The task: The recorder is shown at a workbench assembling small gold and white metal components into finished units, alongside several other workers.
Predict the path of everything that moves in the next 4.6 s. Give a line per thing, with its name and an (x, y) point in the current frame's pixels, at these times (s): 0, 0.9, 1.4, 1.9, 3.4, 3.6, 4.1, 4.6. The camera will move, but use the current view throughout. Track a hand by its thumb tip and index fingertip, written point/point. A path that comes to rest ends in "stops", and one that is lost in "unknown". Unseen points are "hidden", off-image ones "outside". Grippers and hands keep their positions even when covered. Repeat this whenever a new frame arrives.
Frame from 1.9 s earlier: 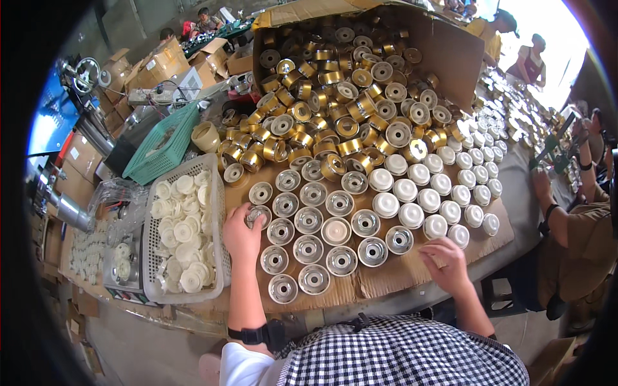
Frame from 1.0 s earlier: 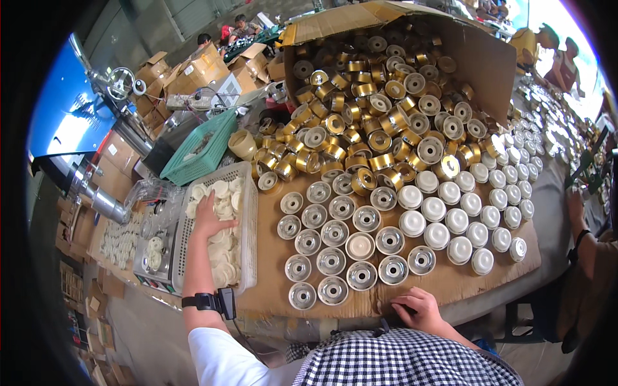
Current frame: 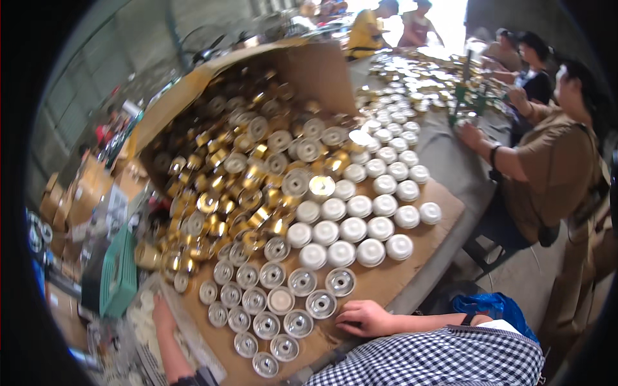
white plastic basket: (169, 338) (173, 345) (150, 357) stops
left hand: (170, 307)/(164, 298) (165, 383)/outside outside (123, 385)/(116, 383) (175, 379)/(152, 359) (173, 376)/(151, 356) (171, 367)/(150, 348) (164, 361)/(140, 355)

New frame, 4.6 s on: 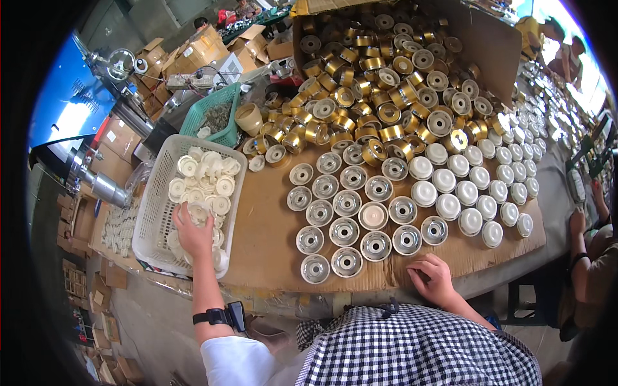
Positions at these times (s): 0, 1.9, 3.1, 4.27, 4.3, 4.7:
white plastic insert: hidden (406, 266) (409, 242) stops
white plastic insert: hidden hidden (388, 295) (391, 281) (390, 279) (386, 292)
left hand: (208, 219)/(187, 203) (405, 270)/(409, 255) (397, 282)/(405, 282) (387, 275)/(395, 263) (384, 271)/(396, 263) (370, 274)/(394, 254)
right hand: (411, 273)/(412, 269) (424, 256)/(433, 220) (409, 263)/(412, 225) (414, 261)/(400, 234) (414, 260)/(400, 234) (395, 304)/(378, 280)

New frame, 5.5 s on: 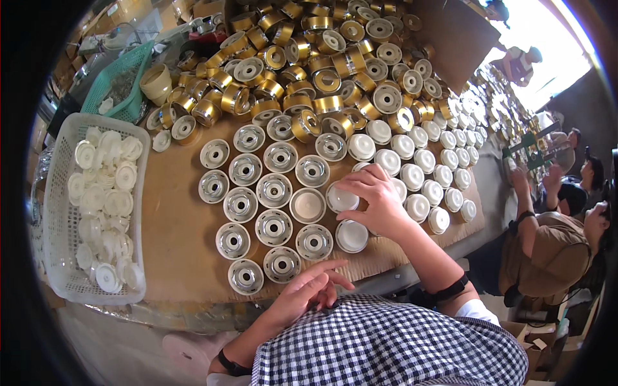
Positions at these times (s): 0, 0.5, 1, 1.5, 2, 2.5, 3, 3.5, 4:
handful of white plastic inserts: hidden hidden hidden hidden (109, 234) (112, 234) (96, 239) (233, 253) (300, 279)
left hand: (323, 269)/(344, 263) (335, 284)/(347, 265) (129, 250)/(113, 240) (128, 247)/(103, 226) (120, 238)/(100, 225) (120, 234)/(101, 223) (96, 236)/(83, 231) (190, 234)/(206, 209) (279, 249)/(298, 235)
right hand: (343, 219)/(339, 186) (337, 214)/(338, 177) (333, 229)/(339, 202) (337, 222)/(340, 204) (339, 220)/(340, 203) (342, 218)/(341, 203) (343, 218)/(340, 202) (317, 273)/(311, 212) (328, 282)/(328, 227)

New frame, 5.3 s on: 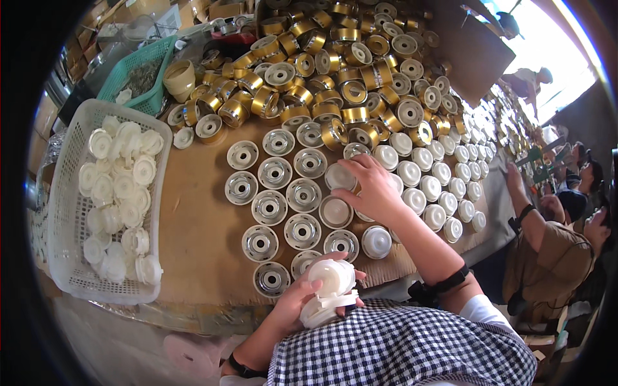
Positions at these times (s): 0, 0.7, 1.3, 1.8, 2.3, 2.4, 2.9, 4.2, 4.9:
white plastic insert: (328, 277) (323, 270) (358, 239) (343, 246) (342, 251) stops
white plastic insert: hidden hidden (336, 274) (323, 257) (320, 255) (317, 256) (315, 266) (306, 265) (306, 265)
white plastic insert: hidden hidden hidden hidden hidden hidden hidden (330, 311) (348, 251)
handful of white plastic inserts: (328, 291) (323, 291) (330, 299) (333, 314) (327, 312) (325, 313) (325, 320) (324, 315) (316, 314)
left hand: (320, 279)/(345, 254) (295, 254)/(338, 247) (331, 293)/(352, 280) (340, 316)/(360, 282) (332, 311)/(355, 279) (329, 309)/(353, 279) (328, 321)/(358, 290) (324, 300)/(341, 279) (314, 287)/(332, 260)
right hand: (336, 195)/(343, 161) (338, 222)/(335, 184) (364, 263)/(355, 227) (348, 263)/(346, 232) (338, 272)/(329, 240) (335, 273)/(323, 241) (331, 280)/(311, 258) (344, 306)/(330, 292) (361, 265)/(352, 233)

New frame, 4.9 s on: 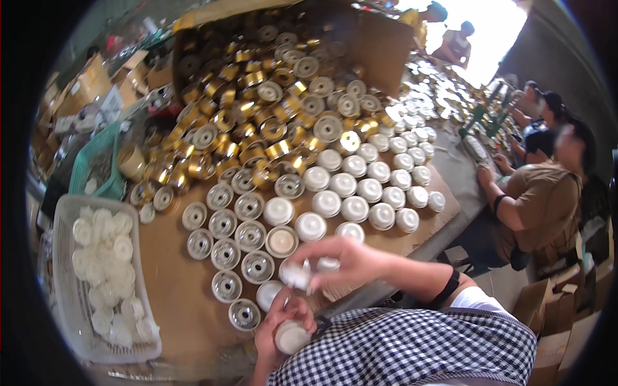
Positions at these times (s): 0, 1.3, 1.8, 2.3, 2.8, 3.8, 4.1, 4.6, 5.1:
white plastic insert: (295, 274) (286, 193) (292, 191) stops
white plastic insert: (292, 336) (294, 322) (286, 316) (276, 317) (255, 266) stops
white plastic insert: hidden hidden hidden (281, 336) (276, 336) (285, 331) (249, 320) (248, 317) (254, 311)
handful of white plastic inserts: (292, 336) (292, 325) (285, 321) hidden hidden hidden hidden hidden hidden
left hand: (280, 313)/(293, 285) (278, 322)/(295, 291) (269, 317)/(277, 288) (265, 321)/(273, 292) (258, 323)/(276, 291) (255, 308)/(288, 295) (256, 318)/(297, 310) (285, 327)/(302, 329) (183, 330)/(163, 319)
right hand: (311, 283)/(294, 257) (293, 202)/(282, 187) (305, 324)/(264, 310) (291, 323)/(259, 306) (267, 278)/(250, 256) (295, 342)/(267, 330) (265, 332)/(240, 315) (263, 325)/(241, 314) (271, 318)/(246, 310)

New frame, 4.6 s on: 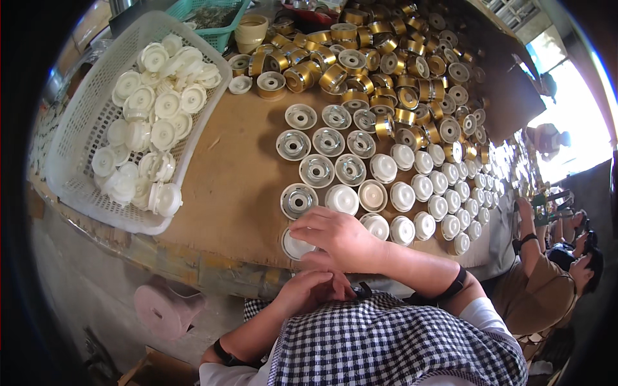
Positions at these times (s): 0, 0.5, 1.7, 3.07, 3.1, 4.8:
white plastic insert: (297, 243) (306, 241) (318, 246) stops
white plastic insert: hidden hidden (292, 190) (364, 142) stops
white plastic insert: hidden hidden hidden (324, 151) (325, 151) (356, 163)
white plastic insert: hidden hidden (252, 215) (294, 175) (294, 175) (294, 192)
left hand: (329, 273)/(344, 283) (232, 220)/(219, 195) (273, 207)/(264, 180) (313, 168)/(309, 147) (314, 168)/(310, 148) (255, 144)/(294, 138)
right hand: (309, 260)/(296, 237) (319, 257)/(303, 235) (325, 247)/(326, 206) (363, 162)/(363, 129) (360, 164)/(359, 129) (305, 217)/(300, 177)

